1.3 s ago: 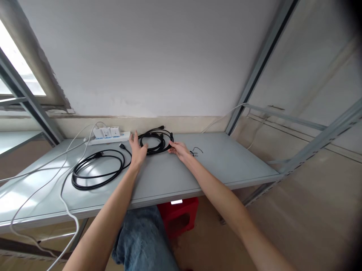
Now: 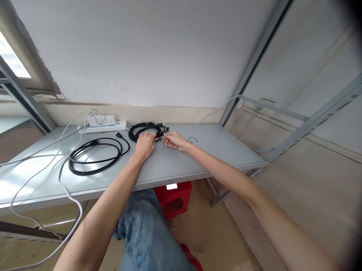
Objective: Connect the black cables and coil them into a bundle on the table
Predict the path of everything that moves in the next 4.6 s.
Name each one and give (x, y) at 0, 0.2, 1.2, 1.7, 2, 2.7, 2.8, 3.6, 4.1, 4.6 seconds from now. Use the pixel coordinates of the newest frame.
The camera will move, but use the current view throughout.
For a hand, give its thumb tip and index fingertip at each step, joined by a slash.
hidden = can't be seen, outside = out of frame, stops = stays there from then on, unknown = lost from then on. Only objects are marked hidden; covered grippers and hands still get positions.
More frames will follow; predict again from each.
coiled black cable: (148, 132) (147, 133) (147, 133) (147, 133) (147, 133) (147, 133) (146, 133) (152, 131) (159, 136) (155, 158)
black twist tie: hidden hidden hidden hidden (164, 137) (162, 135) (163, 136) (190, 134) (190, 140) (190, 140)
left hand: (157, 139)/(156, 143) (156, 139)/(156, 143) (156, 139)/(156, 143) (155, 139)/(155, 142) (155, 139)/(155, 141) (157, 142)/(156, 143) (158, 143)/(156, 143) (163, 141)/(158, 144) (167, 153)/(162, 157) (135, 160)/(135, 149)
right hand: (162, 133)/(164, 141) (163, 133)/(163, 140) (162, 133)/(164, 141) (161, 139)/(163, 140) (164, 138)/(165, 142) (169, 140)/(164, 139) (168, 139)/(165, 140) (194, 132)/(191, 135) (190, 141)/(185, 130) (167, 170)/(162, 170)

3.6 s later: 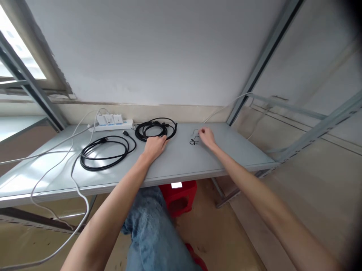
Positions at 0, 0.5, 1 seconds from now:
coiled black cable: (158, 129) (165, 135) (161, 157)
left hand: (169, 140)/(164, 142) (173, 151)/(168, 155) (142, 158)/(142, 147)
right hand: (200, 131)/(197, 134) (196, 140)/(191, 129) (173, 168)/(168, 168)

